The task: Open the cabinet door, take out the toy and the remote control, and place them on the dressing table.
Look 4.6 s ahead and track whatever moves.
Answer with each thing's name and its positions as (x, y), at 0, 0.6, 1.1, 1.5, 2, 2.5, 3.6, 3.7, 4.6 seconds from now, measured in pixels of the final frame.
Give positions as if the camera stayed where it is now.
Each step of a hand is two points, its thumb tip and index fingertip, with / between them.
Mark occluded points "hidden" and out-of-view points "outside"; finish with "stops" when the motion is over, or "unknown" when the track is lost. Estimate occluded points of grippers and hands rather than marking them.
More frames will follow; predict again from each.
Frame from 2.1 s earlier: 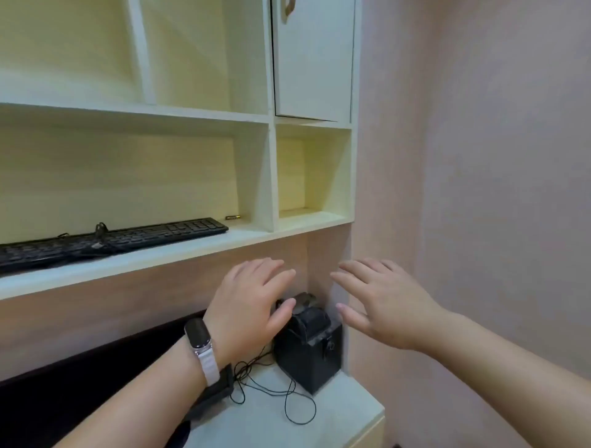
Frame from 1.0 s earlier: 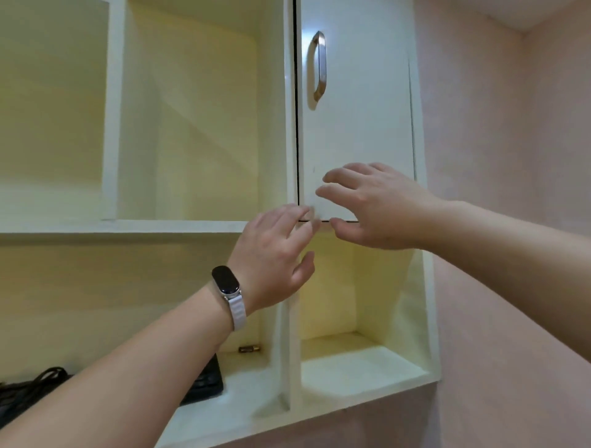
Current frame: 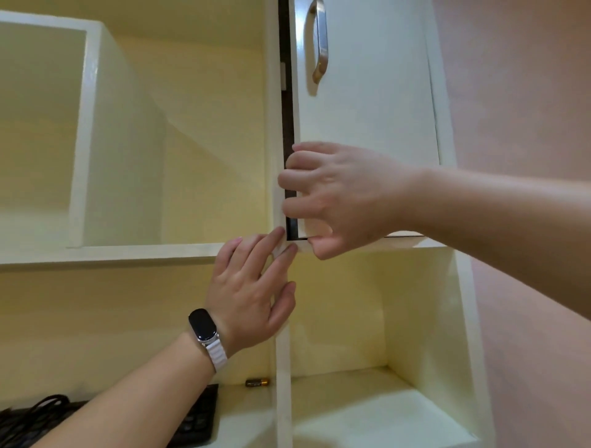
white cabinet door: (365, 97) (447, 21) (501, 12) (520, 33) (539, 85) stops
white and purple toy bubble gun: hidden (377, 204) (377, 204) (377, 204) (377, 204) (358, 198) (408, 173) (413, 179) (416, 245)
black remote with colored buttons: hidden hidden hidden hidden hidden hidden (340, 205) (343, 209) (307, 253)
left hand: (288, 278)/(288, 245) (289, 281)/(288, 249) (284, 284)/(286, 255) (287, 284)/(290, 255) (333, 220)/(324, 198) (337, 206)/(322, 197) (347, 204)/(321, 207) (352, 212)/(327, 213) (287, 283)/(290, 275)
right hand: (303, 234)/(305, 206) (434, 208)/(440, 172) outside (589, 210)/(578, 179) (382, 213)/(385, 186) (361, 220)/(361, 188) (386, 202)/(436, 146) (395, 203)/(451, 148) (405, 279)/(478, 229)

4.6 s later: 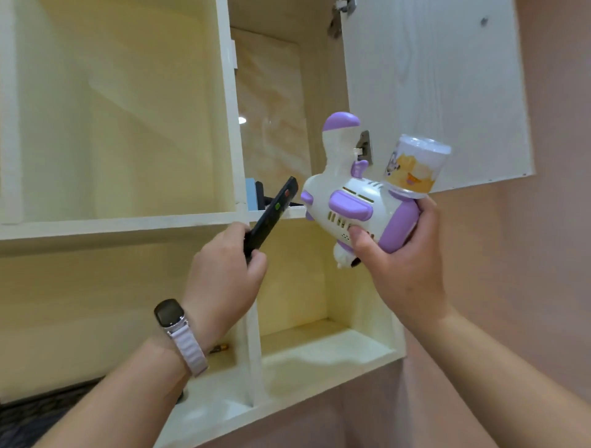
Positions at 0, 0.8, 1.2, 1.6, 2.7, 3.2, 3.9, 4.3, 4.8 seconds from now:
white and purple toy bubble gun: (358, 205) outside hidden hidden hidden hidden hidden hidden hidden
black remote with colored buttons: (271, 218) outside hidden hidden hidden hidden hidden hidden hidden
left hand: (254, 245)/(256, 239) outside unknown

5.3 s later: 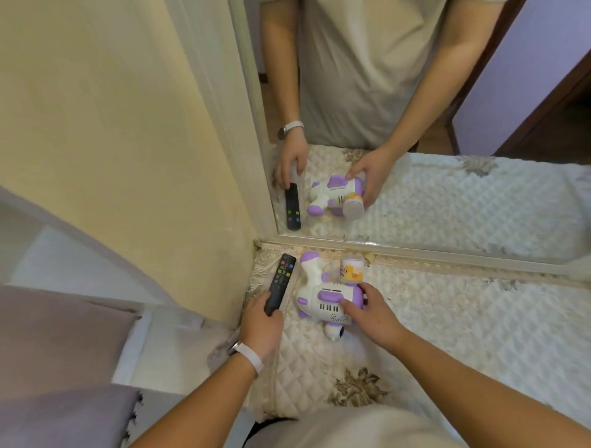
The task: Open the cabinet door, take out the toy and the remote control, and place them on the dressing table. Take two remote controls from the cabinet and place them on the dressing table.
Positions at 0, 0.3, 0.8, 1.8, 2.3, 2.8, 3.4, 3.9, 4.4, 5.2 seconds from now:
white and purple toy bubble gun: (328, 299) (341, 307) (356, 307) hidden hidden hidden hidden hidden hidden hidden
left hand: (276, 313)/(279, 307) (289, 328)/(278, 307) (307, 413)/(283, 379) unknown
right hand: (340, 300)/(346, 286) (362, 309)/(360, 289) (359, 371)/(337, 337) unknown

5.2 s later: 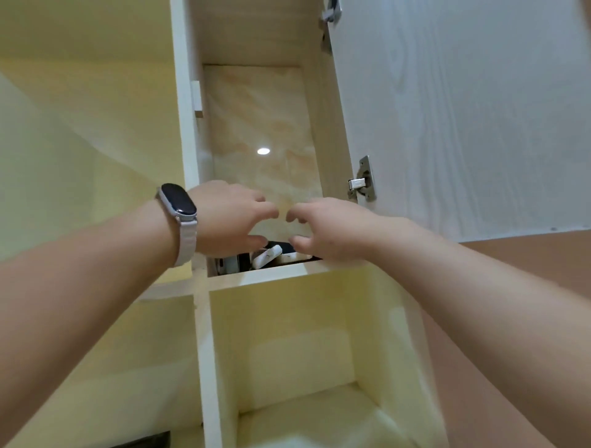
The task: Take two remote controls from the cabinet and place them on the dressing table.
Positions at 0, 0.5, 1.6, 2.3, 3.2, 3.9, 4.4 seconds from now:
plain black rectangular remote: (244, 262) hidden (261, 260) (259, 254) (223, 378) outside hidden
white remote with exposed batteries: (267, 257) (270, 256) (386, 231) (376, 308) outside hidden hidden
left hand: (270, 238)/(278, 212) (266, 264)/(235, 250) (267, 222)/(253, 230) (246, 245)/(240, 234) (241, 402)/(221, 403) outside unknown
right hand: (289, 236)/(285, 215) (276, 259)/(273, 260) (372, 238)/(385, 218) (366, 288)/(377, 268) (344, 407)/(351, 393) unknown

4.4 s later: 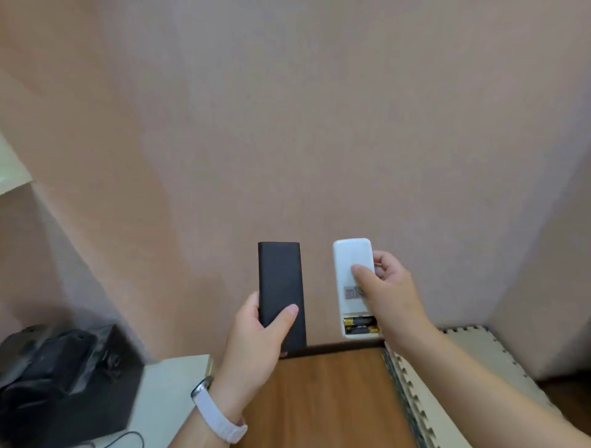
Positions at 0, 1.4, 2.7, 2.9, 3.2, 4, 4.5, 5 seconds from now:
plain black rectangular remote: (282, 296) outside outside outside outside outside outside outside
white remote with exposed batteries: (356, 287) outside outside outside outside outside outside outside
left hand: (292, 307)/(288, 291) outside outside outside outside outside outside outside
right hand: (355, 268)/(353, 262) outside outside outside outside outside outside outside

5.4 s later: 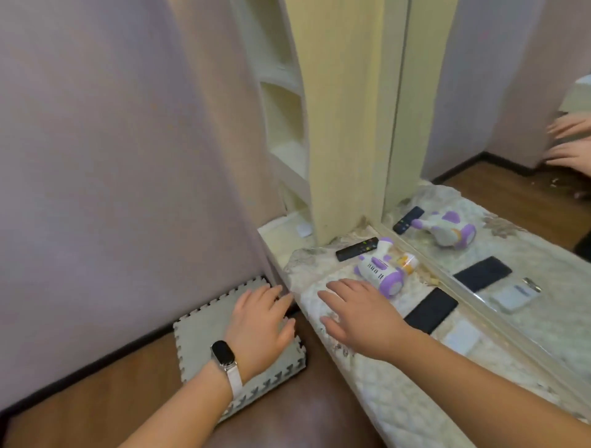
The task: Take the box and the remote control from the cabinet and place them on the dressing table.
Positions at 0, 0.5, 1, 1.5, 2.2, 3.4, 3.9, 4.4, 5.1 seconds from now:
left hand: (291, 321)/(288, 303) (24, 414)/(32, 385) outside outside outside unknown
right hand: (325, 320)/(326, 303) (69, 396)/(84, 363) outside outside outside outside unknown

